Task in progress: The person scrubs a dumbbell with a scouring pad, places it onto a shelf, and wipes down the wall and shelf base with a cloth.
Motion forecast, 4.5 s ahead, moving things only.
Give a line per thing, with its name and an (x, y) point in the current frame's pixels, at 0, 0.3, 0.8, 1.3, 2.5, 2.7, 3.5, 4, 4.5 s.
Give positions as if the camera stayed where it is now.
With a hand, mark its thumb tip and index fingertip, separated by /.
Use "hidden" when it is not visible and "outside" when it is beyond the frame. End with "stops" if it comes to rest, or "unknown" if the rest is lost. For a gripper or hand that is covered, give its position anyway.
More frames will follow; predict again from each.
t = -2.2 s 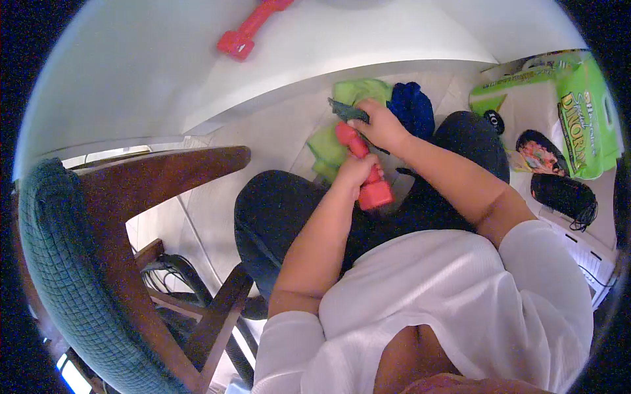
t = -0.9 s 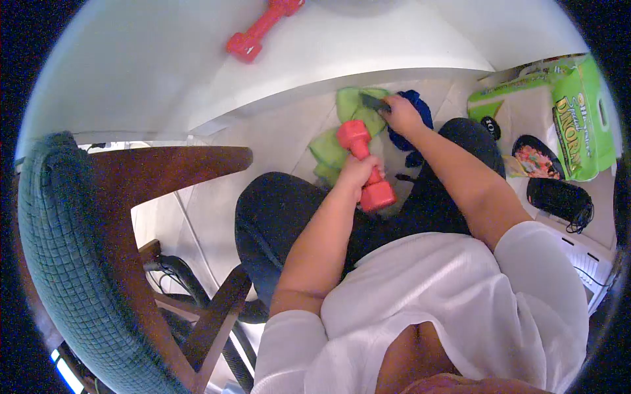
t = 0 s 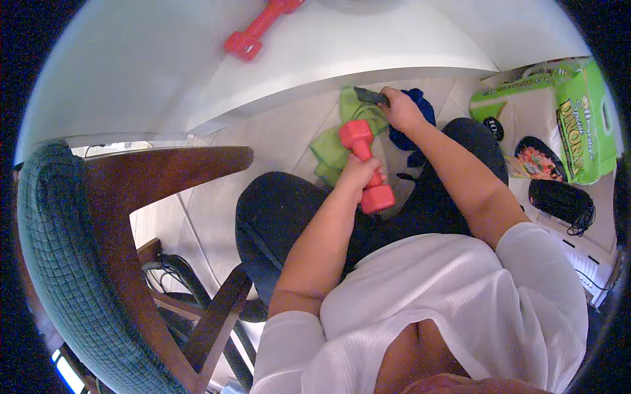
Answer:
dark green scouring pad: (371, 97) (378, 105) (344, 104) (343, 110) (373, 112) (360, 113) (359, 107) (361, 102) (362, 119)
right hand: (382, 104)/(384, 97) (373, 113)/(376, 101) (343, 115)/(351, 99) (344, 119)/(349, 106) (366, 118)/(369, 109) (357, 121)/(366, 107) (359, 117)/(365, 106) (374, 112)/(376, 103) (357, 127)/(362, 114)

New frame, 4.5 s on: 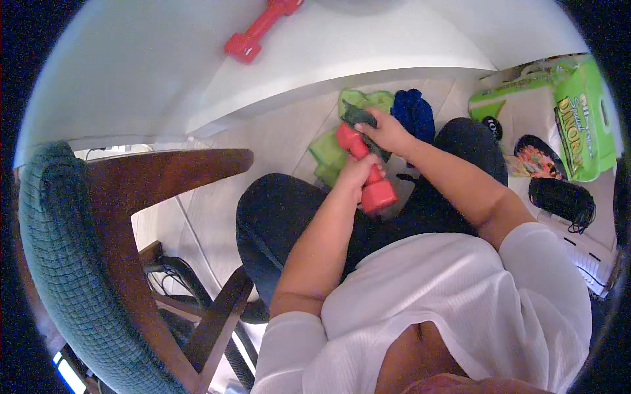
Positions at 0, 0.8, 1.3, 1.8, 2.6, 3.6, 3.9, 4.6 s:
dark green scouring pad: (361, 120) (346, 113) (353, 123) (358, 98) (392, 140) (372, 104) (373, 95) (357, 132)
right hand: (356, 128)/(362, 115) (347, 123)/(352, 110) (351, 131)/(355, 117) (353, 101)/(360, 92) (386, 149)/(380, 144) (379, 108)/(380, 98) (384, 106)/(384, 96) (352, 132)/(354, 120)

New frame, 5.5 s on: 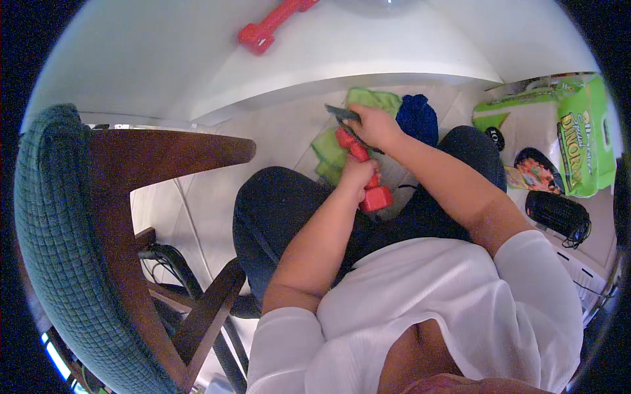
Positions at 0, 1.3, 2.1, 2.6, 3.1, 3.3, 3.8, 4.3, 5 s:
dark green scouring pad: (348, 119) (346, 125) (349, 123) (358, 131) (341, 121) (371, 99) (333, 119) (356, 130) (370, 105)
right hand: (348, 123)/(351, 113) (347, 128)/(349, 117) (344, 128)/(348, 115) (356, 135)/(355, 119) (335, 124)/(343, 112) (363, 100)/(371, 95) (336, 123)/(341, 114) (348, 130)/(355, 119) (365, 103)/(373, 100)

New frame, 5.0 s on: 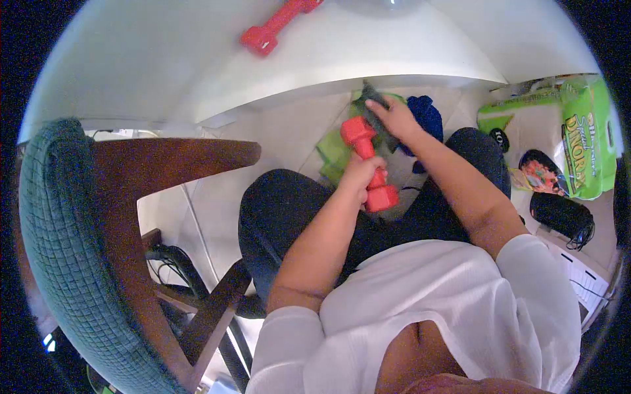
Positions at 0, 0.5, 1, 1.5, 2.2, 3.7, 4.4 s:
dark green scouring pad: (374, 107) (382, 113) (394, 103) (371, 133) (368, 134) stops
right hand: (369, 105)/(376, 102) (387, 120)/(391, 108) (397, 109)/(401, 100) (363, 130)/(367, 124) (361, 133)/(367, 120) stops

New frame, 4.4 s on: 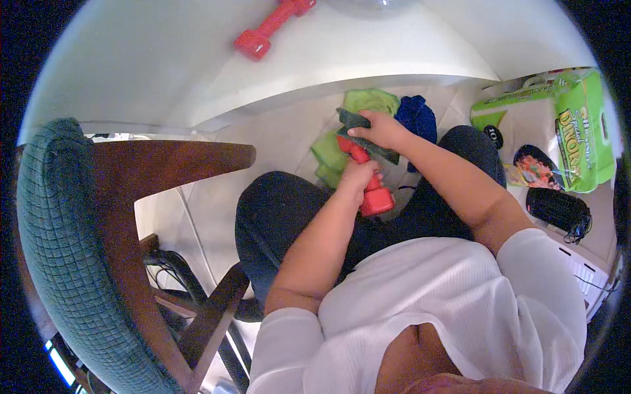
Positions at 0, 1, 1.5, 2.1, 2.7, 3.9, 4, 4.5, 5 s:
dark green scouring pad: (360, 132) (351, 132) (358, 131) (349, 115) (349, 127) (344, 116) (356, 108) (350, 127) (356, 131)
right hand: (350, 133)/(356, 120) (342, 132)/(352, 122) (354, 139)/(357, 123) (343, 118)/(352, 110) (342, 131)/(352, 119) (341, 120)/(350, 111) (353, 108)/(362, 100) (349, 127)/(356, 116) (355, 131)/(359, 120)

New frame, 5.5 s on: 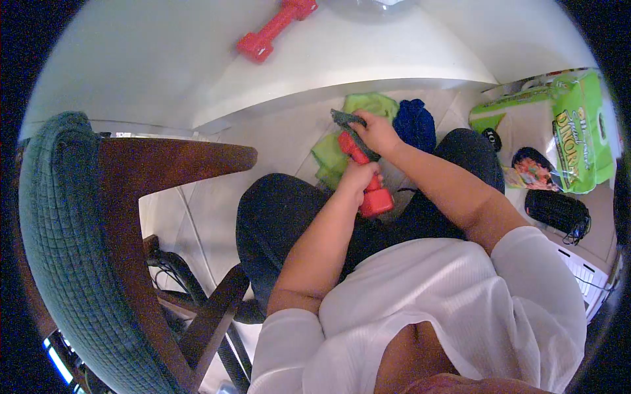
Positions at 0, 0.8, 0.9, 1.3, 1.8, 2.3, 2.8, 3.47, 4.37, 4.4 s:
dark green scouring pad: (352, 127) (351, 116) (369, 111) (359, 128) (375, 115) (363, 111) (387, 107) (360, 122) (345, 134) (345, 134)
right hand: (351, 125)/(354, 117) (350, 118)/(357, 109) (366, 102)/(370, 102) (356, 127)/(358, 121) (369, 112)/(369, 112) (366, 119)/(370, 108) (390, 109)/(394, 99) (355, 122)/(364, 119) (336, 126)/(340, 122) (336, 126)/(340, 122)

